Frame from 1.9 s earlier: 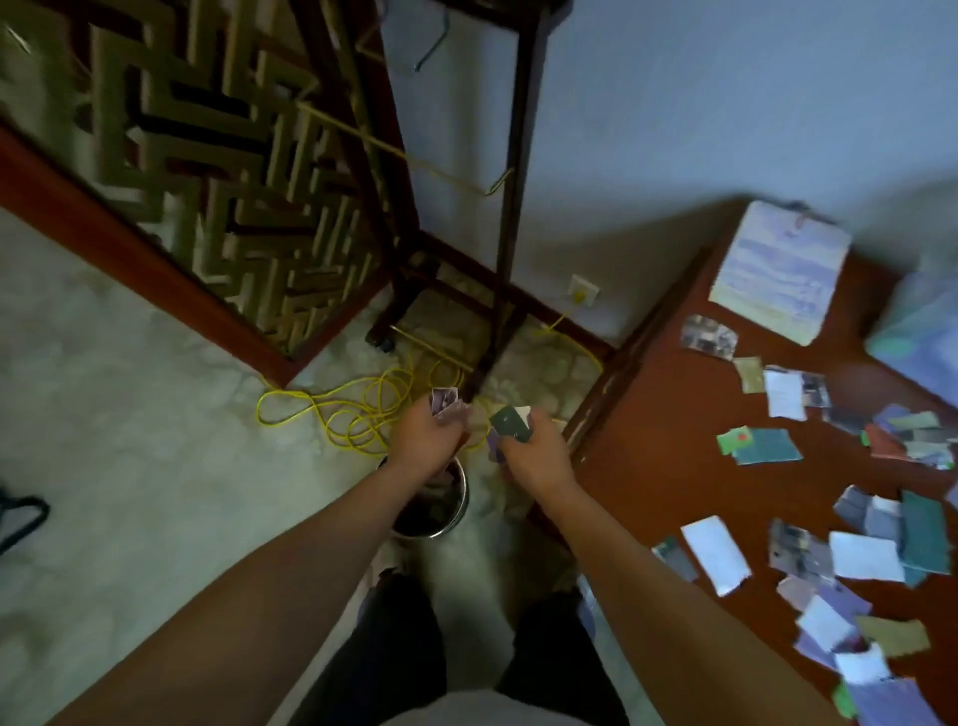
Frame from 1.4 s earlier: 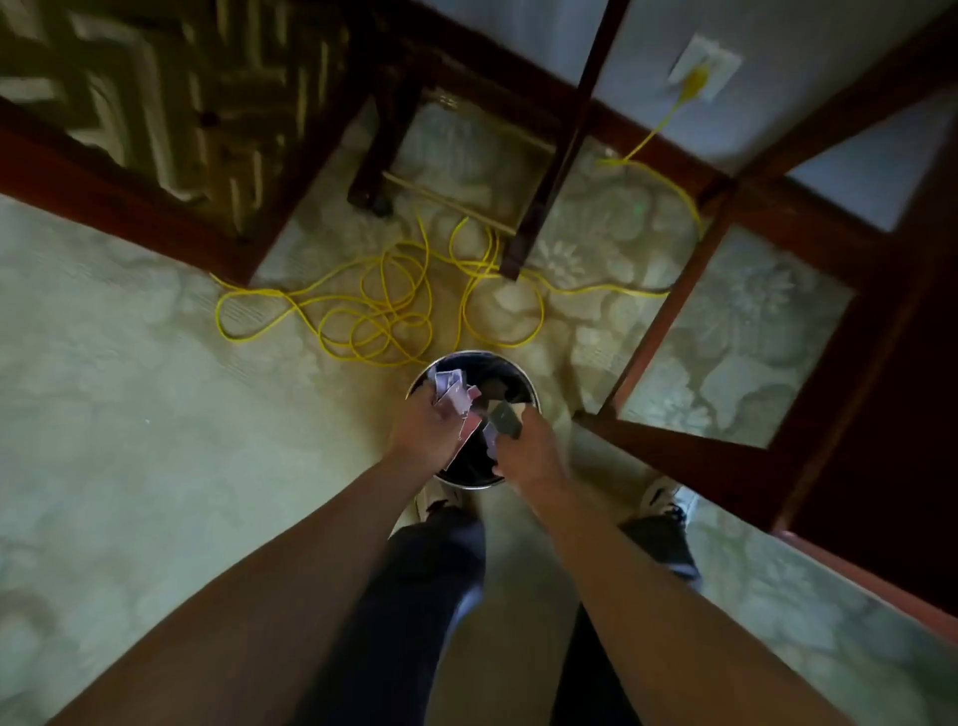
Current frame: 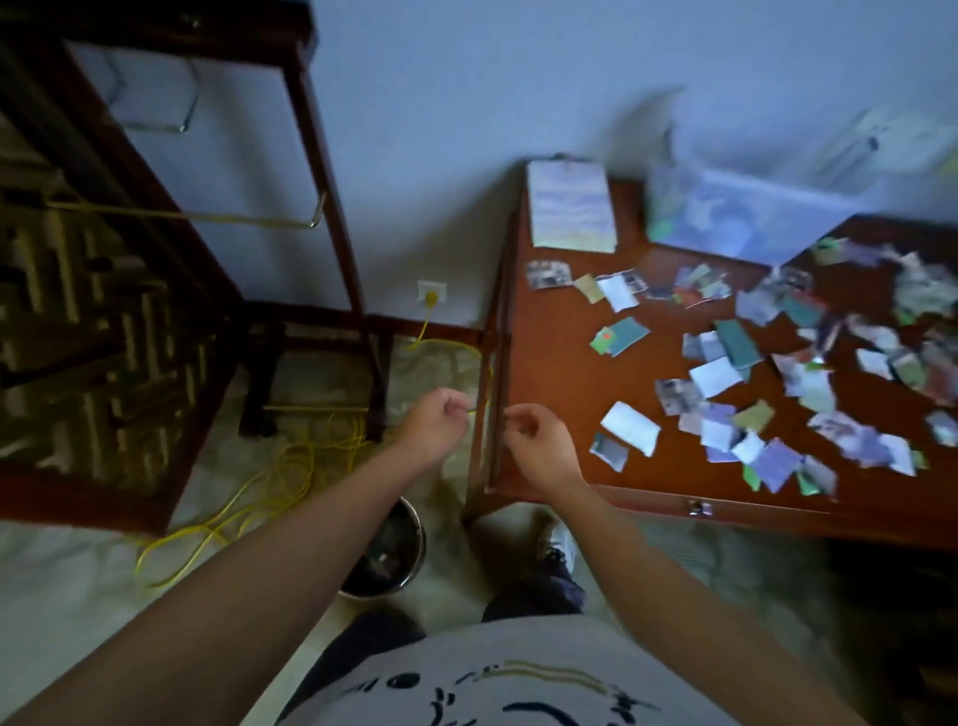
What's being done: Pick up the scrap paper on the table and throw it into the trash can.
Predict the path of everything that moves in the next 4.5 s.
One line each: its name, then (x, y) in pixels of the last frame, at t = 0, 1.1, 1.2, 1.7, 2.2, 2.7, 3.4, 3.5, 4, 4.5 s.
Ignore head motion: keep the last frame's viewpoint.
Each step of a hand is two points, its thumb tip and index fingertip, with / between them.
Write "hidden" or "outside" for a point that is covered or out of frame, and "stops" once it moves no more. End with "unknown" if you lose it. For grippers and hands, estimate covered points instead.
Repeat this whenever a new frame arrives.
bunch of purple and gray paper scraps: (609, 451) (615, 457) (617, 459) (670, 392) (682, 393) (675, 386) (713, 421) (718, 419) stops
bunch of white and cream paper scraps: (630, 428) (621, 425) (624, 423) (713, 372) (707, 380) (736, 364) (736, 446) stops
left hand: (461, 417)/(469, 409) (617, 465)/(608, 443) (610, 459)/(609, 443) (679, 396)/(668, 390) (683, 399)/(676, 371) (670, 382)/(661, 372) (725, 452)/(724, 389) (722, 447)/(723, 392) (717, 450)/(721, 395) (720, 437)/(723, 398)
right hand: (508, 432)/(503, 414) (617, 444)/(622, 403) (624, 434)/(626, 408) (721, 369)/(718, 366) (717, 403)/(696, 357) (734, 373)/(731, 353) (741, 461)/(736, 415) (741, 461)/(736, 408) (734, 458)/(737, 394) (736, 459)/(738, 408)

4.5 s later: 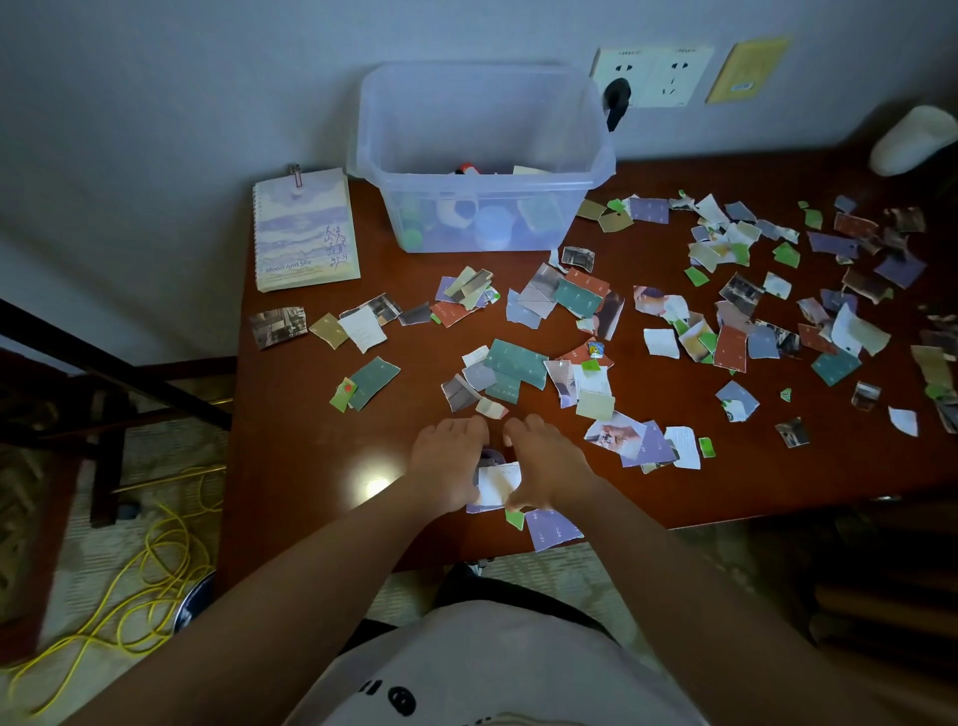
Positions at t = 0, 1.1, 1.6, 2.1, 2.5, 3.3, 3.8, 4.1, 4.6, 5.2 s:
bunch of purple and gray paper scraps: (485, 464) (342, 427) (115, 559) (16, 694) (154, 656) hidden hidden hidden hidden hidden
bunch of white and cream paper scraps: (498, 482) (401, 385) (176, 489) (77, 614) (190, 609) hidden hidden hidden hidden hidden
bunch of lavender and pink paper scraps: (551, 528) (551, 528) (551, 528) (551, 528) (551, 528) (551, 528) (551, 528) (551, 528) (551, 528) (570, 519)
left hand: (481, 481)/(482, 434) (345, 431)/(331, 422) (121, 560)/(104, 557) (21, 691)/(12, 692) (150, 657)/(153, 659) (134, 663)/(143, 647) (115, 618)/(107, 604) (249, 560)/(253, 534) (513, 545)/(517, 504) (570, 546)/(568, 489)
right hand: (501, 503)/(504, 439) (396, 400)/(388, 394) (170, 509)/(168, 513) (92, 634)/(64, 639) (190, 628)/(180, 626) (166, 637)/(167, 609) (149, 624)/(147, 582) (325, 548)/(317, 504) (569, 538)/(568, 488) (607, 523)/(587, 509)

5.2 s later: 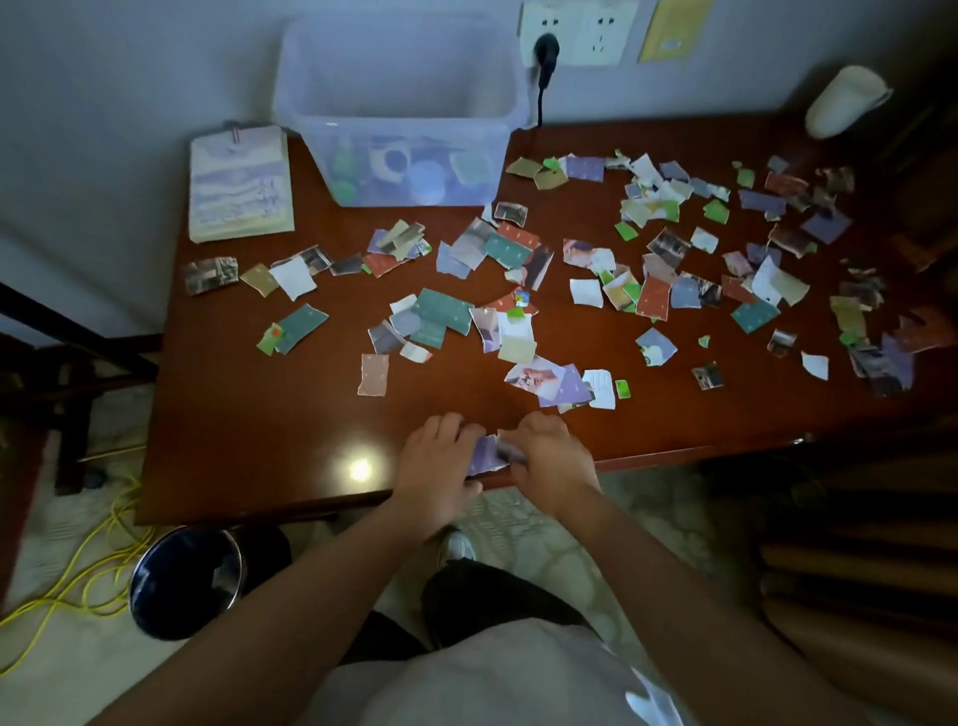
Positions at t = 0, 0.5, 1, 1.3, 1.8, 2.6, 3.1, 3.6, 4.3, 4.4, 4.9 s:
bunch of lavender and pink paper scraps: (486, 455) (489, 422) (446, 412) (433, 442) (427, 446) (372, 370) (377, 376) (362, 360) (381, 337) (382, 336) (361, 327)
left hand: (483, 478)/(484, 425) (488, 424)/(485, 417) (444, 410)/(440, 411) (436, 451)/(438, 422) (438, 452)/(430, 444) (387, 377)/(371, 366) (378, 381)/(367, 359) (368, 362)/(360, 364) (391, 348)/(376, 325) (391, 349)/(375, 330) (366, 326)/(362, 333)
right hand: (519, 456)/(502, 445) (532, 424)/(534, 427) (496, 458)/(507, 426) (491, 451)/(505, 437) (490, 442)/(490, 436) (428, 355)/(430, 351) (413, 352)/(421, 342) (414, 353)/(409, 338) (413, 356)/(416, 347) (415, 357)/(416, 347) (413, 352)/(410, 341)

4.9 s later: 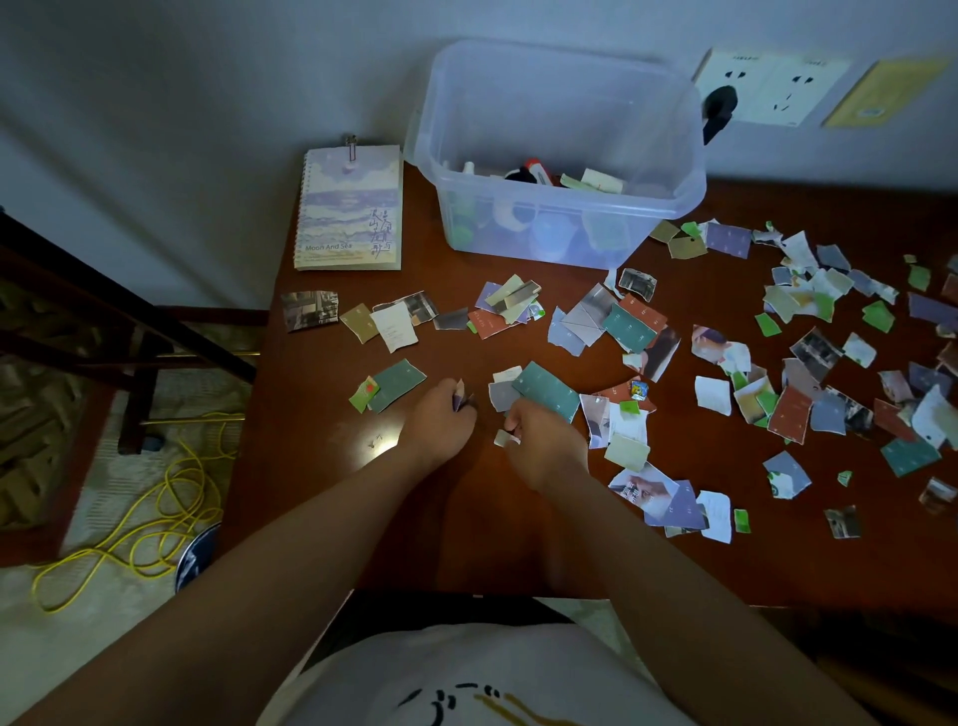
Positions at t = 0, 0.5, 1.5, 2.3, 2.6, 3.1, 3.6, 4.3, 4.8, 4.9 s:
bunch of lavender and pink paper scraps: (460, 398) (479, 386) (504, 397) (472, 394) (466, 388) (412, 412) (204, 532) (150, 609) (232, 585) (249, 571)
bunch of teal and green paper scraps: (545, 391) (531, 392) (572, 381) (524, 409) (521, 408) (492, 443) (269, 513) (176, 584) (243, 562) (247, 562)
left hand: (468, 403)/(460, 407) (485, 382)/(494, 385) (511, 402)/(504, 377) (479, 398)/(470, 400) (472, 400)/(467, 397) (416, 451)/(418, 452) (149, 599)/(140, 625) (76, 644)/(81, 622) (201, 581)/(193, 585) (204, 568)/(209, 572)
right hand: (510, 435)/(509, 420) (550, 385)/(538, 388) (560, 370)/(572, 359) (519, 415)/(544, 388) (503, 424)/(522, 392) (467, 468)/(467, 452) (250, 563)/(212, 518) (139, 623)/(141, 604) (210, 600)/(231, 556) (217, 597)/(238, 547)

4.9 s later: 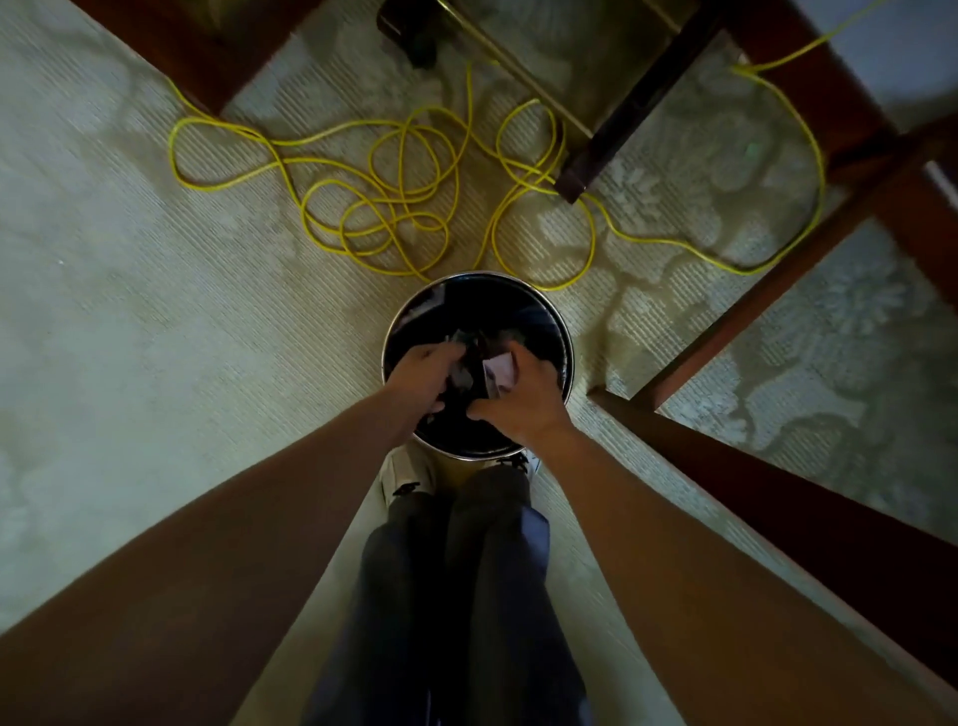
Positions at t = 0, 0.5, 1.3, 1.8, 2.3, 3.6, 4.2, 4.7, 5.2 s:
bunch of teal and green paper scraps: (498, 374) (523, 383) hidden hidden hidden hidden hidden hidden hidden
left hand: (462, 346)/(466, 359) (455, 379)/(438, 354) unknown
right hand: (462, 412)/(505, 344) (512, 421)/(526, 355) unknown

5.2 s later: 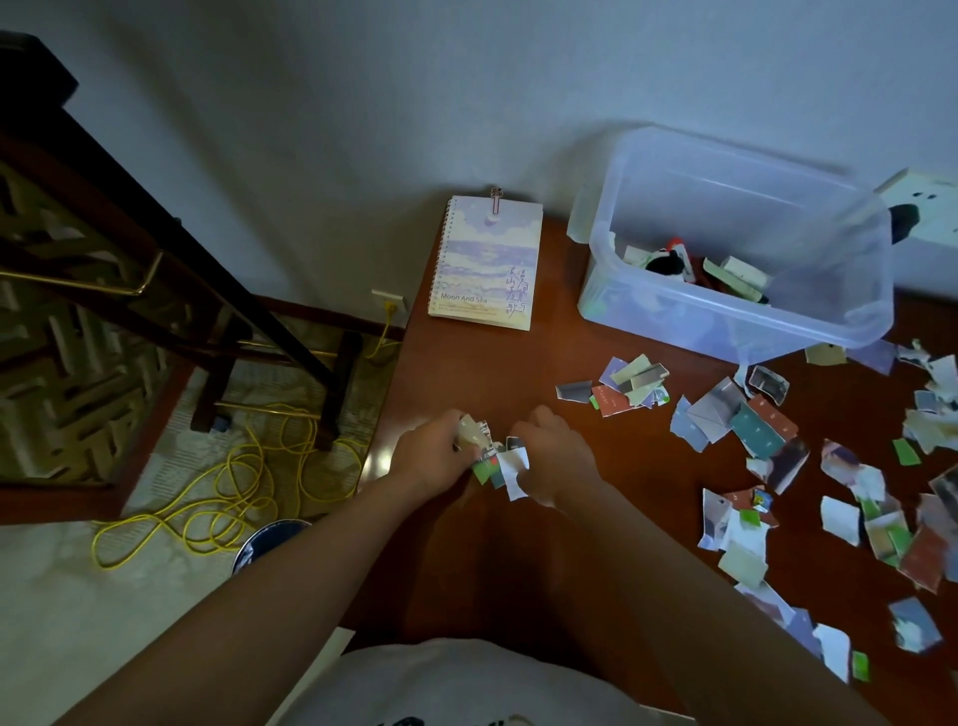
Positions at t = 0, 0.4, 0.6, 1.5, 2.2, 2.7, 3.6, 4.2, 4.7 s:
bunch of tan and photo-print paper scraps: (473, 436) (483, 458) (496, 466) (505, 469) (503, 445) (461, 481) (483, 469) (560, 424) (569, 409)
bunch of white and printed paper scraps: (513, 469) (517, 479) (518, 483) (520, 487) (517, 469) (493, 467) hidden hidden hidden
left hand: (480, 444)/(469, 421) (489, 474)/(488, 432) (495, 474)/(500, 439) (499, 465)/(497, 449) (509, 444)/(511, 426) (462, 426)/(464, 446) (533, 406)/(508, 434) (588, 403)/(580, 382) (597, 410)/(585, 390)
right hand: (523, 473)/(510, 435) (529, 476)/(517, 433) (529, 480)/(518, 446) (538, 484)/(523, 459) (512, 442)/(496, 418) (496, 474)/(504, 447) (566, 456)/(568, 453) (650, 391)/(638, 388) (623, 401)/(627, 356)

